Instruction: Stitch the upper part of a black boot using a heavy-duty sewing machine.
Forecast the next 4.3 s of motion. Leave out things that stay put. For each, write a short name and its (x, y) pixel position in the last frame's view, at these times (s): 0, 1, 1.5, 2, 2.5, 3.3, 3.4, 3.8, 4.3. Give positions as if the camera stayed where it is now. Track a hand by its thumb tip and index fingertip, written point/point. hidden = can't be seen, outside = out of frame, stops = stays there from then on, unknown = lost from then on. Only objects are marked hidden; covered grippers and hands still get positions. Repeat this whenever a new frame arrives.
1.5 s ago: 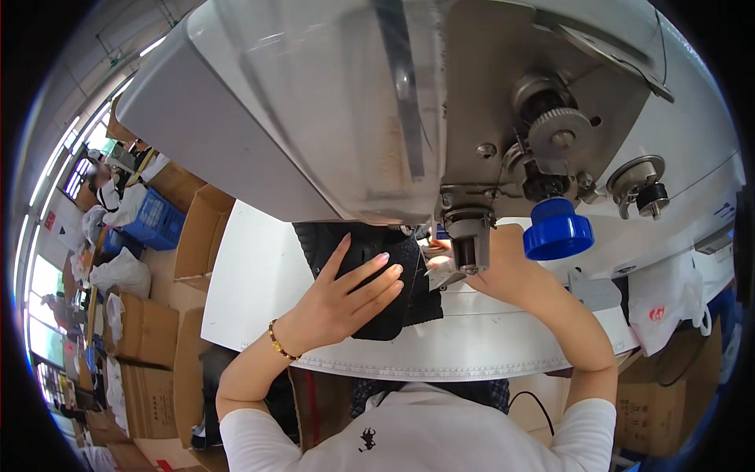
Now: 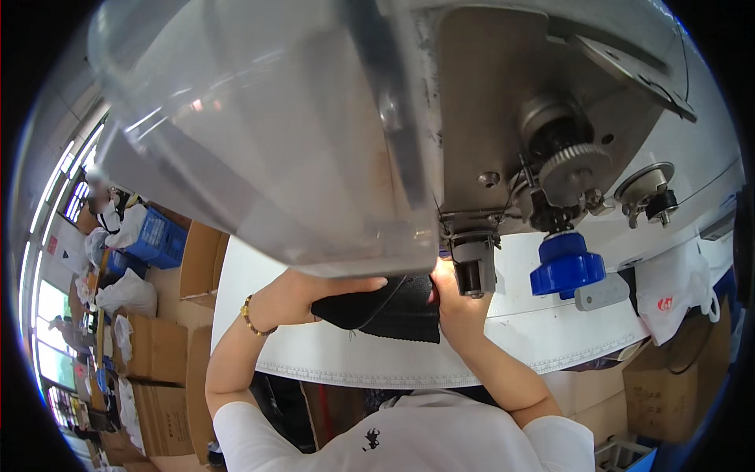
black boot upper: (380, 306) (364, 310) (369, 293) (373, 283) (369, 273) (362, 263) (360, 260) (365, 261) (365, 267)
blue-handled thread snips: hidden (432, 300) (426, 290) (434, 254) (465, 293) (452, 305) (458, 303) (457, 292) (465, 303)
left hand: (349, 321)/(377, 285) (348, 304)/(390, 291) (357, 297)/(387, 275) (352, 285)/(373, 255) (376, 302)/(398, 286) (385, 308)/(404, 286) (389, 307)/(407, 284) (384, 300)/(403, 276) (384, 329)/(397, 313)
right hand: (437, 265)/(429, 274) (397, 291)/(401, 301) (400, 286)/(412, 289) (440, 270)/(455, 263) (439, 302)/(451, 282) (407, 319)/(414, 327) (414, 317)/(422, 326) (415, 307)/(418, 310) (434, 318)/(427, 314)

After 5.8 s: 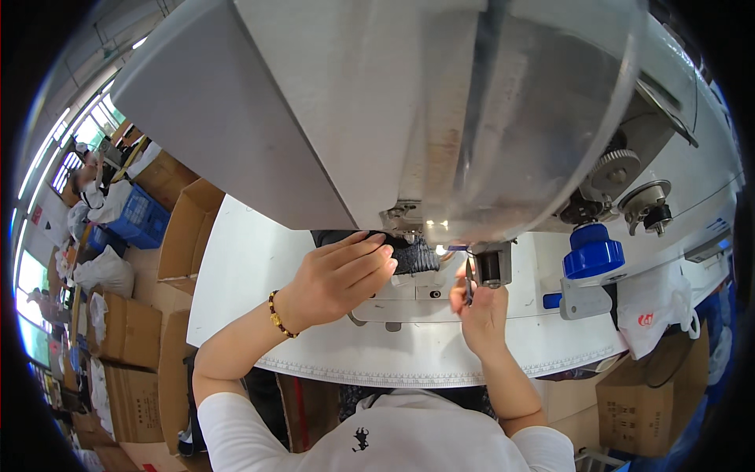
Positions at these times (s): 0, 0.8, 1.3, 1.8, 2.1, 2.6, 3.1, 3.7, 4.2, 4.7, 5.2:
black boot upper: (368, 243) (359, 245) (341, 240) (307, 252) (304, 259) (308, 273) (308, 276) (304, 273) (299, 273) (298, 272) (298, 279)
blue-handled thread snips: (470, 283) hidden hidden hidden (491, 280) (425, 313) (433, 312) (456, 280) (439, 276) (460, 289) (438, 318)
left hand: (383, 277)/(388, 268) (383, 277)/(395, 268) (384, 266)/(394, 253) (397, 272)/(402, 260) (397, 274)/(402, 263) (364, 312)/(390, 268) (356, 319)/(399, 280) (346, 321)/(394, 284) (347, 321)/(394, 285) (365, 332)/(392, 280) (391, 323)/(394, 269)
right hand: (463, 277)/(453, 279) (447, 262)/(464, 263) (456, 248)/(455, 235) (464, 243)/(457, 222) (468, 275)/(474, 251) (400, 302)/(404, 287) (398, 304)/(400, 303) (443, 284)/(468, 272) (429, 280)/(458, 270) (440, 302)/(455, 282) (423, 322)/(432, 308)

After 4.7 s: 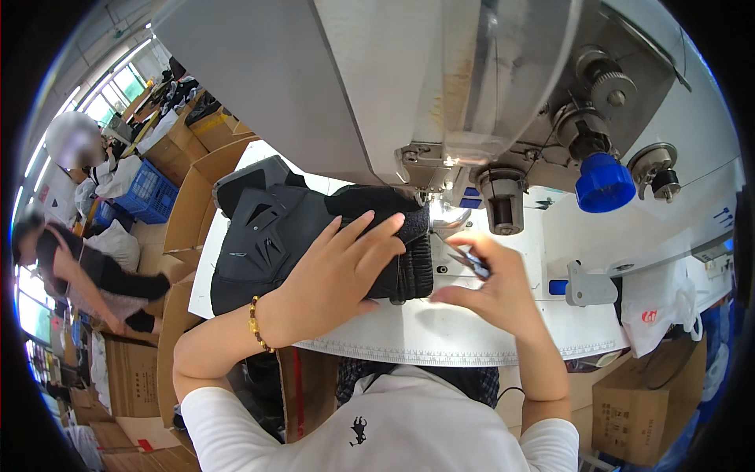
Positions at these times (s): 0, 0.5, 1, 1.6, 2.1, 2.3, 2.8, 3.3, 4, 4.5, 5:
black boot upper: (307, 234) (306, 238) (306, 238) (314, 236) (311, 241) (312, 244) (307, 236) (307, 229) (310, 232) (330, 268) (312, 245)
blue-handled thread snips: (468, 260) (445, 290) (510, 360) (434, 282) (428, 290) (435, 295) (433, 283) (434, 269) (450, 249) (466, 253) (447, 237)
left hand: (369, 300)/(401, 245) (397, 289)/(404, 232) (399, 299)/(425, 260) (368, 275)/(411, 239) (376, 281)/(407, 240) (380, 285)/(410, 244) (379, 272)/(406, 235) (370, 261)/(405, 223) (369, 264)/(406, 221) (358, 271)/(364, 225) (262, 314)/(255, 287)
right hand: (447, 271)/(463, 252) (429, 292)/(439, 279) (445, 348)/(452, 339) (403, 283)/(404, 270) (398, 282)/(397, 272) (404, 285)/(404, 277) (401, 274)/(399, 272) (403, 258)/(399, 255) (417, 243)/(414, 255) (435, 256)/(430, 255) (407, 250)/(407, 247)

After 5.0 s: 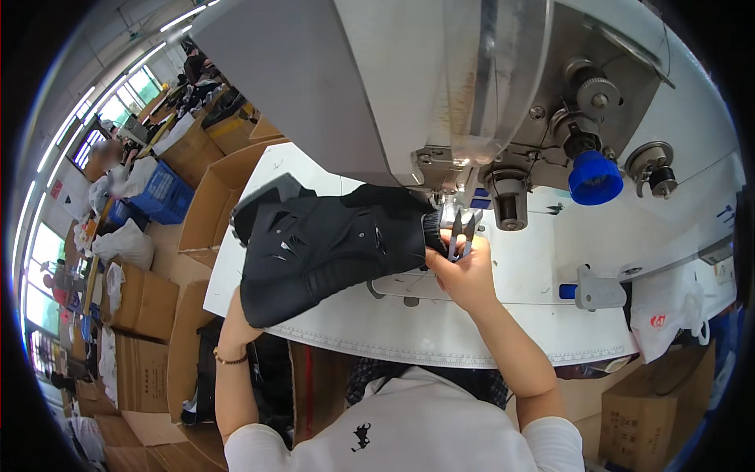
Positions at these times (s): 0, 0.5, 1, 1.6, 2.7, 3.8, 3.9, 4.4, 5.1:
black boot upper: (330, 245) (331, 252) (336, 247) (334, 244) (334, 248) (339, 276) (346, 296) (349, 297) (372, 310)
blue-handled thread snips: (461, 241) (467, 241) (461, 238) (465, 260) (454, 240) (465, 234) (469, 245) (485, 265) hidden
left hand: (278, 311)/(273, 285) (283, 301)/(271, 275) (278, 292)/(276, 285) (257, 303)/(260, 274) (279, 276)/(282, 254) (342, 227)/(338, 183) (420, 232)/(417, 201) (424, 235)/(419, 208) (435, 231)/(425, 208)
right hand: (422, 252)/(422, 250) (427, 255)/(428, 252) (426, 247)/(435, 257) (434, 274)/(450, 283) (430, 231)/(434, 265) (429, 244)/(437, 257) (437, 243)/(444, 256) (457, 247)/(449, 257) (464, 236)/(463, 234)

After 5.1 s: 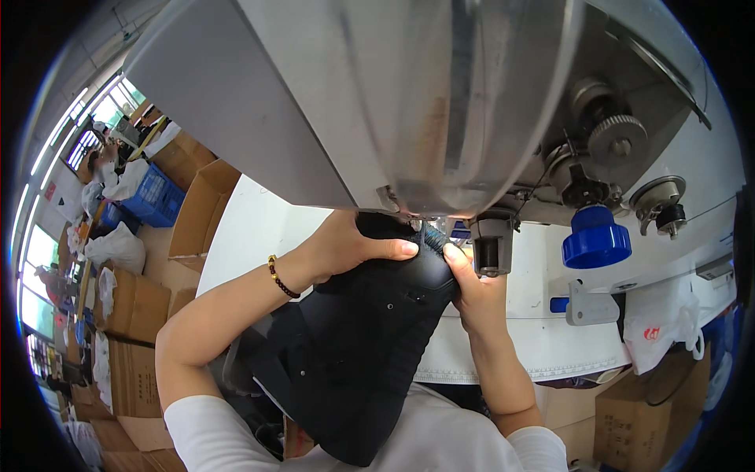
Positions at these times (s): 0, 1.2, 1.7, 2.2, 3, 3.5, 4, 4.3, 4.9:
black boot upper: (354, 330) (349, 319) (357, 332) (360, 326) (346, 321) (360, 322) (359, 317) (356, 313) (329, 294)
blue-handled thread snips: hidden (478, 284) (484, 254) (475, 249) (484, 280) (490, 277) (485, 273) (482, 271) (476, 266)
left hand: (417, 251)/(409, 225) (390, 361)/(422, 285) (382, 363)/(420, 285) (384, 364)/(423, 288) (399, 364)/(429, 285) (420, 361)/(436, 285) (426, 348)/(439, 276) (420, 340)/(436, 269) (384, 333)/(423, 264)
right hand: (450, 254)/(449, 250) (447, 273)/(442, 274) (461, 252)/(458, 276) (452, 249)/(453, 284) (447, 269)/(453, 252) (453, 271)/(471, 239) (461, 257)/(475, 228) (459, 253)/(467, 229) (444, 257)/(467, 252)

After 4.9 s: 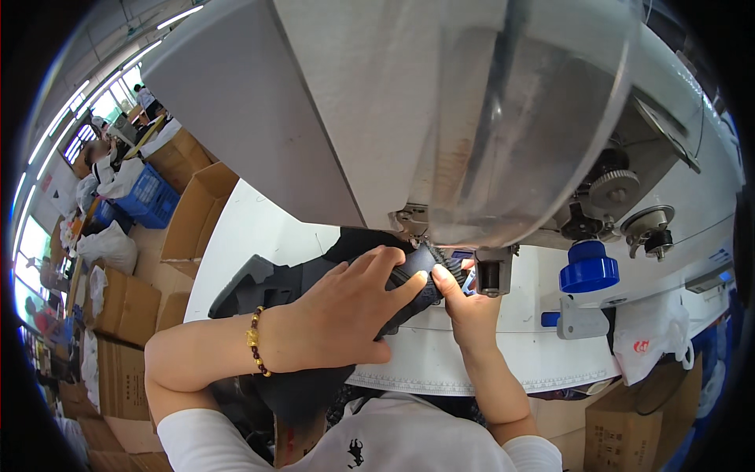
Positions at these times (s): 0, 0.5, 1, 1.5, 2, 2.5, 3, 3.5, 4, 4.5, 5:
black boot upper: (324, 307) (311, 285) (326, 258) (318, 264) (319, 266) (322, 272) (325, 276) (323, 267) (322, 267) (322, 269) (321, 279)
blue-handled thread snips: (468, 281) (462, 287) (443, 303) (441, 304) (442, 302) (444, 311) (452, 309) (448, 303) (450, 288) (450, 297) (453, 299)
left hand: (378, 346)/(418, 280) (352, 324)/(411, 269) (333, 299)/(375, 264) (362, 293)/(377, 270) (370, 296)/(374, 276) (369, 294)/(385, 277) (379, 300)/(392, 281) (375, 293)/(389, 271) (378, 290)/(386, 257) (370, 300)/(389, 267) (371, 305)/(391, 271)
right hand: (438, 272)/(461, 268) (428, 270)/(454, 273) (412, 290)/(427, 283) (389, 305)/(398, 287) (406, 304)/(413, 298) (412, 310)/(407, 310) (416, 303)/(416, 305) (414, 296)/(410, 294) (419, 284)/(417, 275) (413, 299)/(419, 291) (421, 293)/(434, 303)

